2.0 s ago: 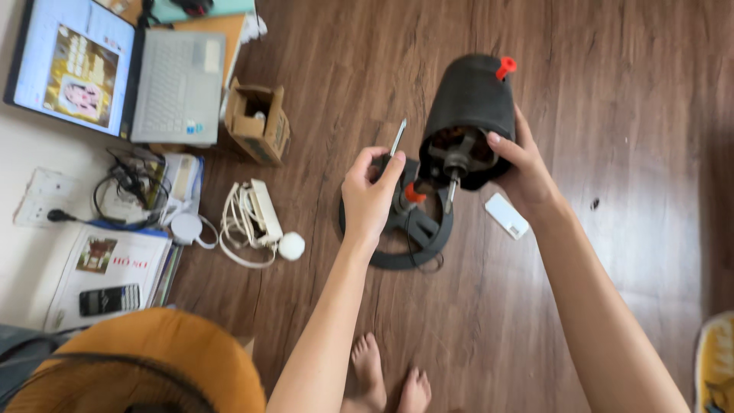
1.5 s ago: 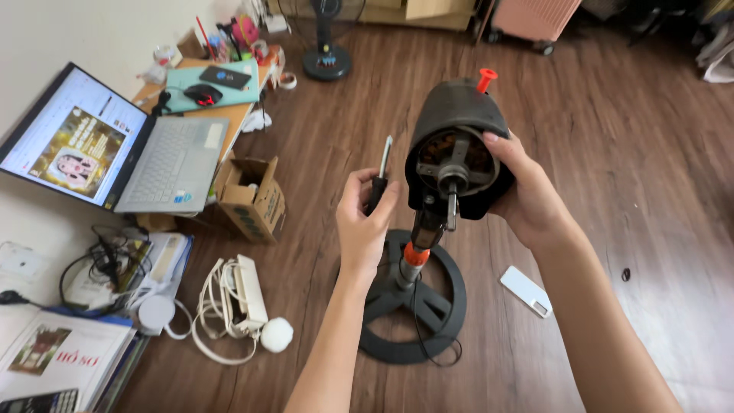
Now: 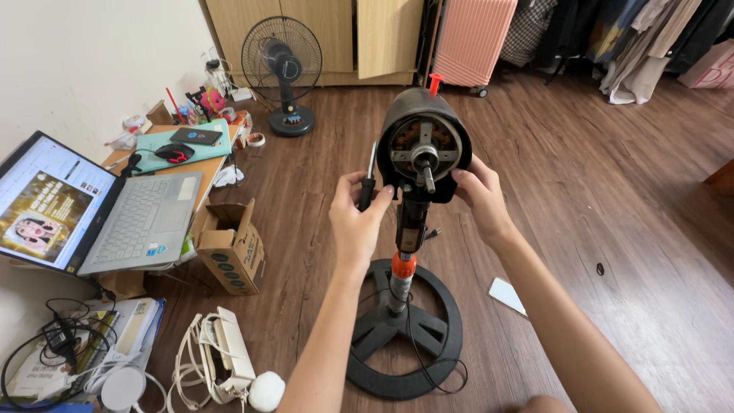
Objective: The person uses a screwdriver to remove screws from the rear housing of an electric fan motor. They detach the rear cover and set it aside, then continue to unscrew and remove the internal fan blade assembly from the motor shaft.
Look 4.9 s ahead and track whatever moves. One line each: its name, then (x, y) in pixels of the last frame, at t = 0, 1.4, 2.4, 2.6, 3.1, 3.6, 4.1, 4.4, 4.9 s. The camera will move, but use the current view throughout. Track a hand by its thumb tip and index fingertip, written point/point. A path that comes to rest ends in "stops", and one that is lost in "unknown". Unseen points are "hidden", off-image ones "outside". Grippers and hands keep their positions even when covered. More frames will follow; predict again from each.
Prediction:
black-handled screwdriver: (368, 181) (371, 250) (372, 194) (371, 190) (373, 184) (376, 181) (374, 180) (371, 182) (373, 192)
black pedestal fan with exposed motor: (423, 147) (415, 174) (409, 173) (408, 171) stops
left hand: (386, 188)/(371, 181) (370, 262)/(360, 248) (362, 192)/(362, 179) (362, 188)/(367, 173) (363, 181)/(368, 166) (367, 176)/(371, 161) (364, 175)/(367, 162) (366, 173)/(364, 163) (367, 183)/(358, 173)
right hand: (460, 171)/(445, 158) (445, 204)/(438, 179) (392, 231)/(400, 219) stops

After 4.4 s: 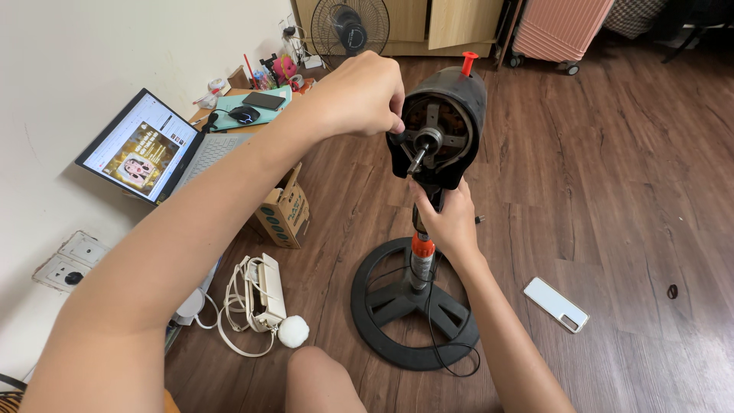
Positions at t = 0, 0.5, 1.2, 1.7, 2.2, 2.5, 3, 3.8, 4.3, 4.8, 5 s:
left hand: (394, 127)/(393, 117) (393, 137)/(387, 127) (389, 126)/(387, 117) (389, 123)/(388, 117) (391, 124)/(390, 116) (388, 107)/(392, 108) (382, 109)/(372, 113) (393, 125)/(400, 115) (385, 112)/(374, 110) (381, 124)/(382, 110) (396, 119)/(383, 118)

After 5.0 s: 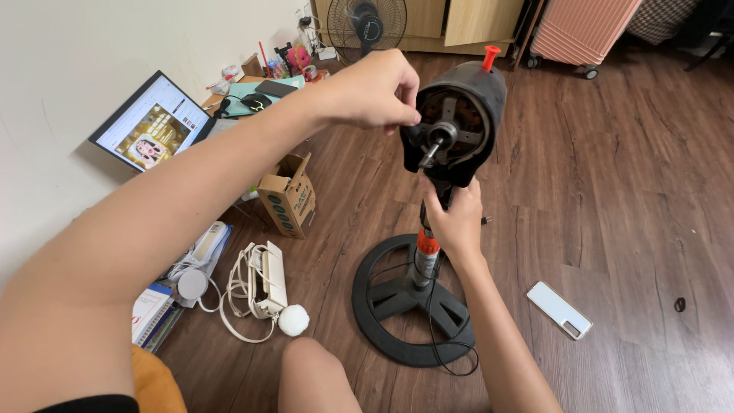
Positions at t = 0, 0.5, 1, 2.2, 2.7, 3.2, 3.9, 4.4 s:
black-handled screwdriver: (411, 128) (399, 116) (408, 120) (409, 118) (412, 114) (411, 116) (410, 113) (417, 115)
left hand: (414, 120)/(401, 119) (407, 98)/(389, 99) (415, 104)/(398, 106) (414, 92)/(397, 93) (426, 81)/(396, 92) (435, 75)/(408, 96) (430, 88)/(406, 96) (431, 84)/(406, 94)

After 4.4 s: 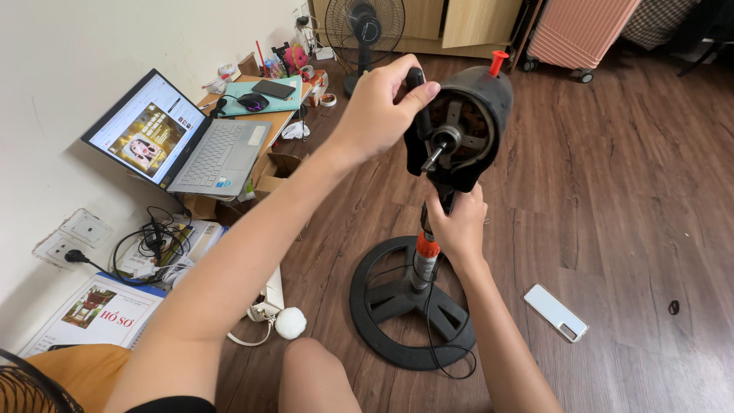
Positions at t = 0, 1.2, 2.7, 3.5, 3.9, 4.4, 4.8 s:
left hand: (437, 84)/(412, 94) (428, 74)/(396, 99) (436, 85)/(419, 87) (429, 79)/(411, 88) (435, 77)/(412, 87) (432, 74)/(402, 100) (423, 76)/(420, 81)

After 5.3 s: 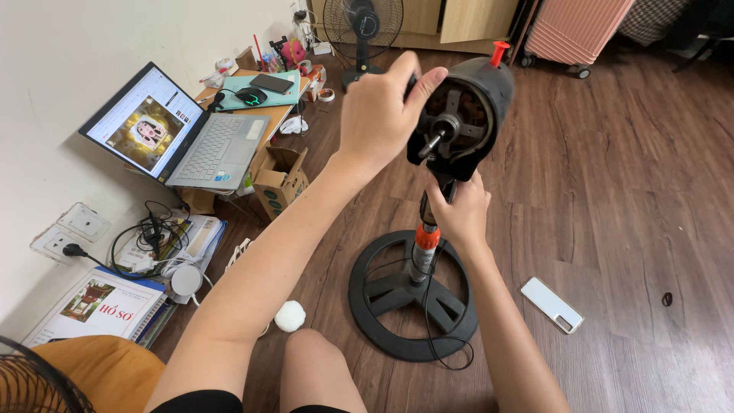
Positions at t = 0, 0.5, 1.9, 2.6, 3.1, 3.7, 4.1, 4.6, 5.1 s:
black-handled screwdriver: (417, 114) (412, 115) (422, 107) (424, 104) (407, 100) (404, 125) (390, 120) (398, 190) (415, 117)
black pedestal fan with exposed motor: (458, 117) (456, 117) (454, 117) (458, 120) (460, 119) (455, 123) (451, 159) (477, 169) (505, 191)
left hand: (440, 70)/(408, 91) (421, 70)/(404, 76) (430, 68)/(423, 67) (430, 61)/(419, 51) (427, 68)/(399, 95) (400, 79)/(386, 96) (370, 76)/(356, 97) (373, 180)/(374, 192) (393, 117)/(390, 133)
right hand: (426, 177)/(437, 170) (426, 177)/(437, 168) (424, 177)/(436, 169) (423, 176)/(436, 169) (424, 172)/(437, 167) (425, 176)/(440, 171) (428, 205)/(439, 201) (449, 191)/(458, 196) (463, 204)/(474, 199)

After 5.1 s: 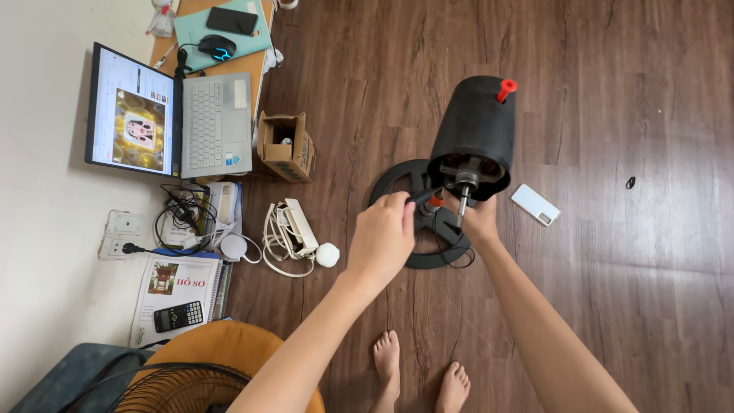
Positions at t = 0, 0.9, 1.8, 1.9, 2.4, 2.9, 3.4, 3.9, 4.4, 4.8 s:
black-handled screwdriver: (422, 196) (420, 185) hidden hidden hidden hidden (429, 231) (414, 251) (405, 262) (403, 265)
black pedestal fan with exposed motor: (473, 142) (484, 155) (486, 163) (487, 164) (489, 168) (488, 160) (484, 158) (494, 160) stops
left hand: (412, 203)/(408, 201) (423, 198)/(416, 196) (439, 199)/(439, 190) (453, 197)/(454, 193) (466, 188)/(463, 192) (459, 202)/(438, 206) (434, 231)/(421, 230) (393, 278)/(392, 277) (396, 258)/(397, 259) (392, 261)/(393, 262)
right hand: (444, 193)/(451, 185) (449, 202)/(459, 190) (457, 212)/(468, 198) (459, 210)/(470, 197) (456, 212)/(464, 201) (478, 207)/(477, 194) (497, 193)/(489, 184) (476, 257)/(481, 244) (423, 258)/(427, 264) (422, 260)/(427, 265)

